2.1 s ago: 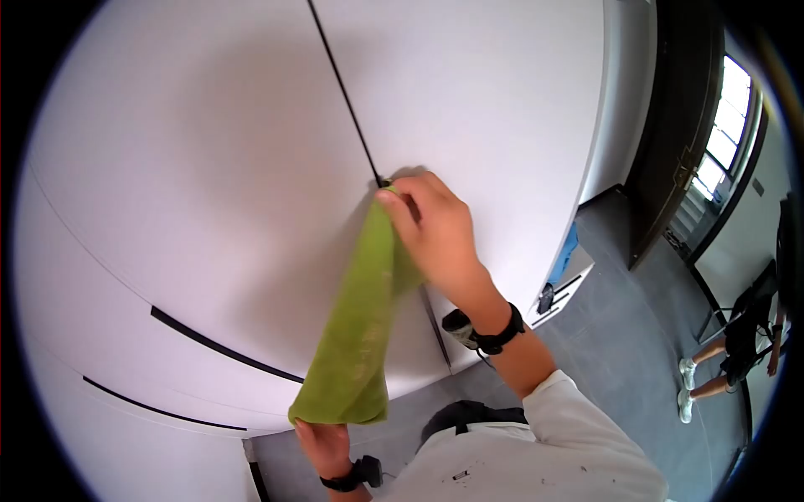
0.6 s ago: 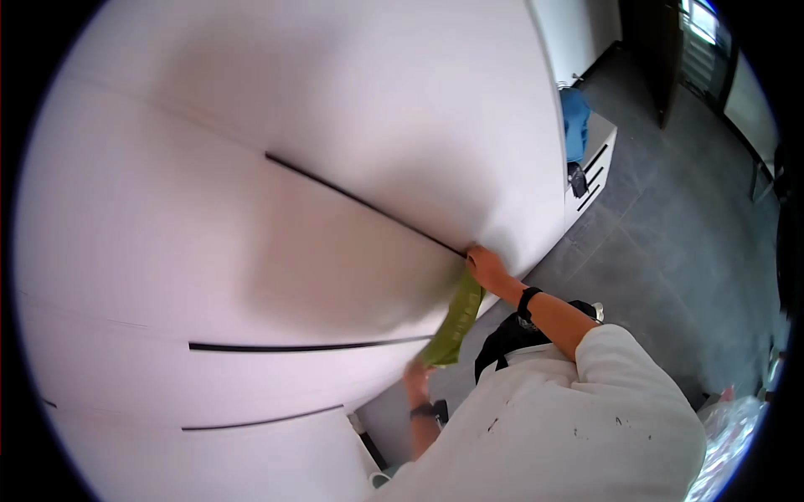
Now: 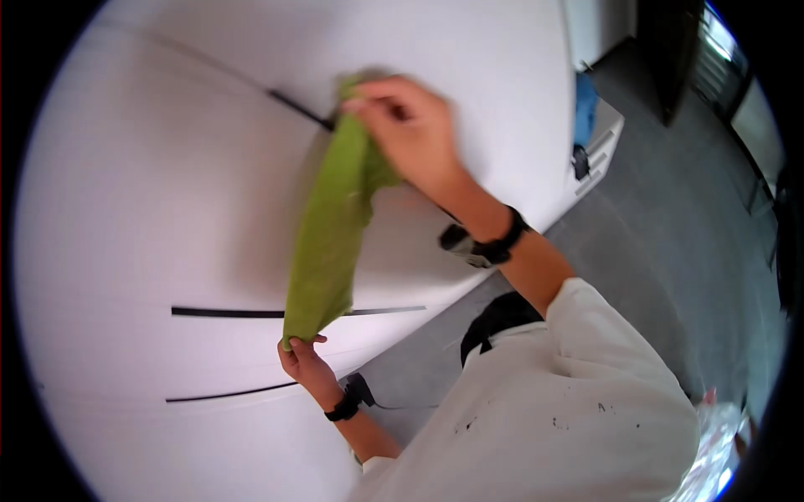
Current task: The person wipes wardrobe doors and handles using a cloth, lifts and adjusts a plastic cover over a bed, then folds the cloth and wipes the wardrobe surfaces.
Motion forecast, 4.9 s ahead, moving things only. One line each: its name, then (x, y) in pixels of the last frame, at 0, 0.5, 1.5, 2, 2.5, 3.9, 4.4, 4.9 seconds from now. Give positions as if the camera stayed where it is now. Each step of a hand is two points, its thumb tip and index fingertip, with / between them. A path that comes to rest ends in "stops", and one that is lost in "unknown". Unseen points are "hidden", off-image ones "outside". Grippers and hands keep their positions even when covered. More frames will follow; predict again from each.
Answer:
green cloth: (330, 213) (277, 239) (343, 246) (446, 259) (619, 185) hidden hidden hidden
left hand: (290, 338)/(297, 332) (240, 335)/(248, 324) (316, 307)/(317, 304) (398, 275)/(400, 271) (594, 147)/(597, 152) unknown
right hand: (362, 104)/(360, 99) (291, 118)/(293, 82) (387, 138)/(393, 134) (490, 216)/(487, 215) (642, 188)/(645, 191) unknown

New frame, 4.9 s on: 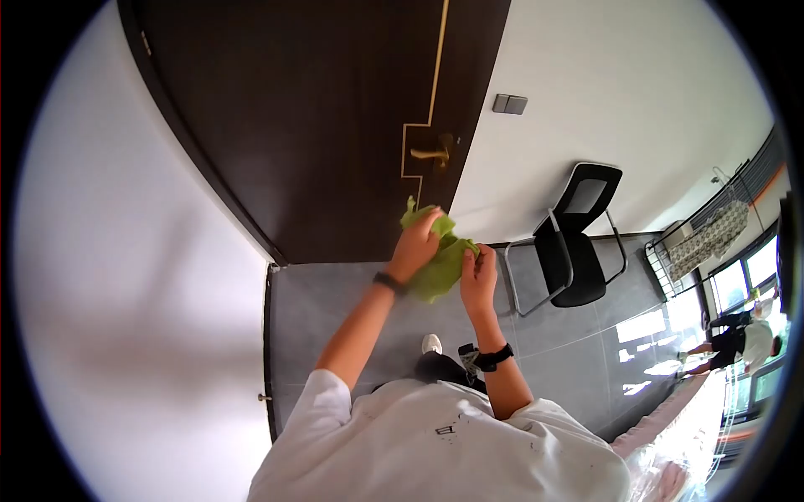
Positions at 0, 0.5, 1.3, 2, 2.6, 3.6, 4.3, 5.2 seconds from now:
green cloth: (440, 257) (428, 192) (383, 434) outside outside hidden hidden hidden
left hand: (434, 231)/(438, 210) (403, 206)/(401, 197) (429, 450)/(427, 453) outside outside unknown
right hand: (468, 252)/(473, 248) (447, 171)/(452, 169) (343, 416)/(336, 409) outside outside unknown

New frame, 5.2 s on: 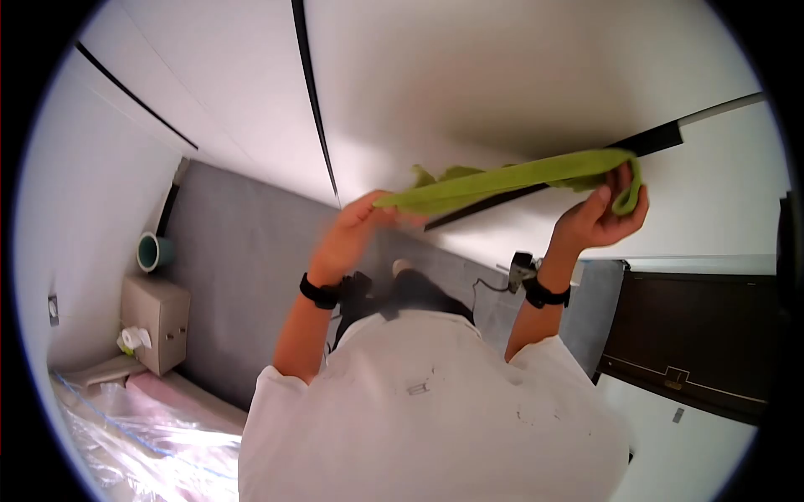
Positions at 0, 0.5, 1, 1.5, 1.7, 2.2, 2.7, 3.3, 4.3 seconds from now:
green cloth: (515, 178) (327, 6) (313, 91) (307, 109) (318, 113) (324, 72) (330, 88) (338, 103) (342, 89)
left hand: (384, 205)/(401, 199) (293, 144)/(315, 137) (253, 151)/(267, 150) (239, 106)/(251, 104) (268, 82)/(284, 82) (294, 10)/(307, 7) (332, 28)/(314, 26) (350, 50)/(326, 41) (366, 18)/(338, 2)
right hand: (605, 183)/(643, 184) outside (314, 74)/(346, 34) (332, 133)/(339, 97) (329, 141)/(342, 108) (336, 134)/(348, 104) (333, 141)/(340, 122) (337, 144)/(346, 116) (337, 154)/(350, 139)

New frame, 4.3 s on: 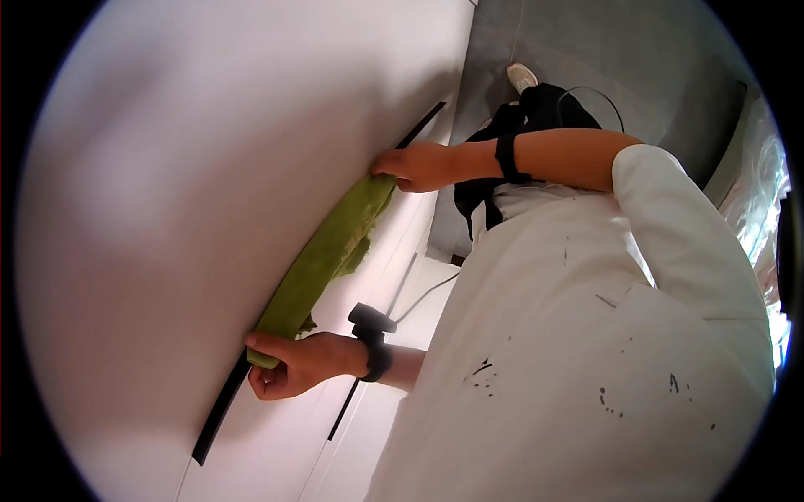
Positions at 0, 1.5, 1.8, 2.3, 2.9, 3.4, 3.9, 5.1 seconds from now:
green cloth: (320, 257) (357, 211) (352, 217) (339, 261) (347, 232) (309, 275) (340, 260) (332, 382)
left hand: (245, 341)/(251, 358) (298, 259)/(281, 270) (292, 268)/(287, 277) (289, 275)/(276, 278) (310, 245)/(303, 250) (247, 382)/(253, 368) (276, 355)/(277, 341) (359, 374)/(353, 374)
right hand: (400, 184)/(376, 174) (426, 163)/(401, 145) (404, 159)/(398, 152) (357, 232)/(360, 229) (362, 197)/(361, 196) (368, 183)/(370, 183) (375, 180)/(373, 171) (290, 386)/(278, 393)

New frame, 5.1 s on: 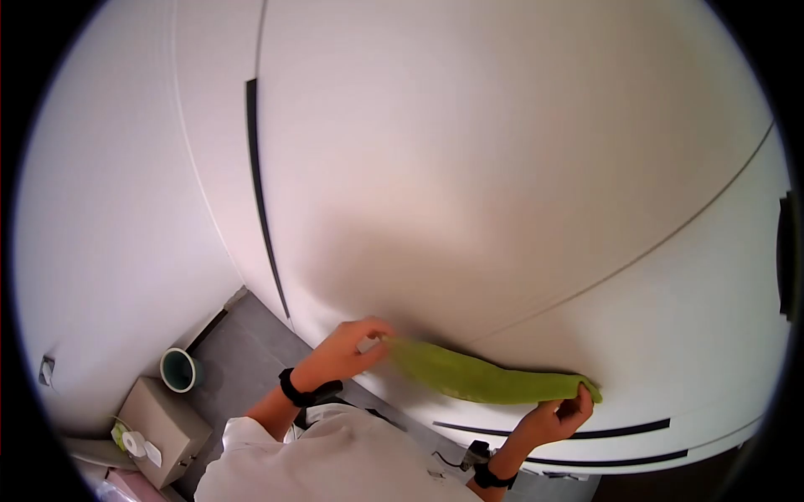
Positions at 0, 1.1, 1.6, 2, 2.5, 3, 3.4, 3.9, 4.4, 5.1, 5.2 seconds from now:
green cloth: (490, 380) (530, 435) (540, 451) (558, 489) (539, 489) (549, 487) (554, 471) (523, 464) (553, 456) (613, 458) (633, 457)
white wardrobe door with black handle: (616, 447) (616, 447) (600, 456) (620, 473) (614, 454) (618, 452) (603, 440) (583, 437) stops
left hand: (388, 347)/(393, 337) (427, 414)/(433, 408) (492, 451)/(497, 443) (554, 472)/(557, 463) (558, 464)/(561, 463) (566, 458)/(567, 455) (538, 477)/(549, 473) (536, 464)/(543, 458) (565, 461)/(569, 456) (611, 457)/(608, 448) (628, 459)/(628, 451)
right hand: (568, 389)/(584, 385) (583, 443)/(594, 443) (582, 439)/(586, 439) (564, 499)/(572, 498) (552, 500)/(563, 498) (562, 491)/(567, 491) (571, 458)/(570, 456) (537, 443)/(536, 444) (558, 445)/(554, 446) (615, 463)/(622, 458) (634, 464)/(641, 458)

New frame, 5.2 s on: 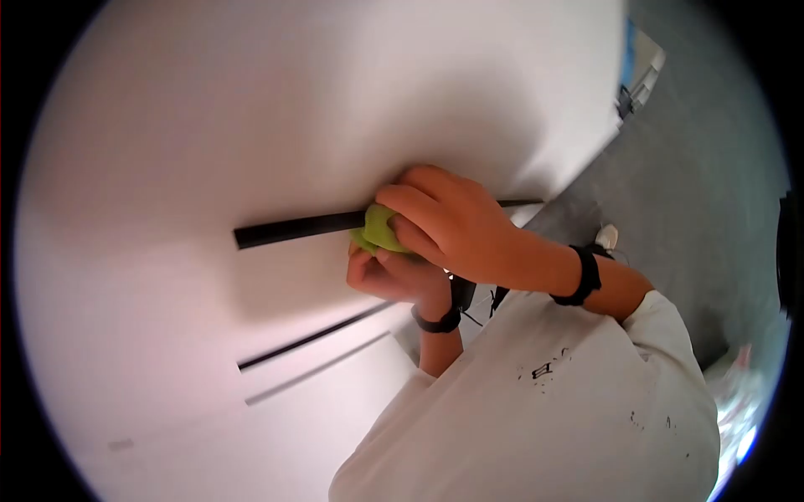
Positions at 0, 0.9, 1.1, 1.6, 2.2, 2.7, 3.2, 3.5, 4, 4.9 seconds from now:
green cloth: (379, 230) (472, 237) (480, 210) (435, 173) (453, 153) (550, 177) (456, 267) (458, 266) (608, 102) hidden
left hand: (380, 248)/(361, 243) (490, 250)/(458, 247) (500, 236)/(455, 236) (379, 179)/(292, 213) (397, 168)/(324, 183) (524, 227)/(477, 224) (488, 321)/(471, 306) (508, 306)/(496, 287) (539, 180)/(525, 168) unknown
right hand: (405, 224)/(387, 205) (466, 217)/(452, 207) (495, 166)/(481, 151) (559, 95)/(552, 83) (552, 89)/(546, 76) (542, 106)/(534, 93) (320, 168)/(244, 124) (285, 328)/(185, 334) (642, 2)/outside unknown

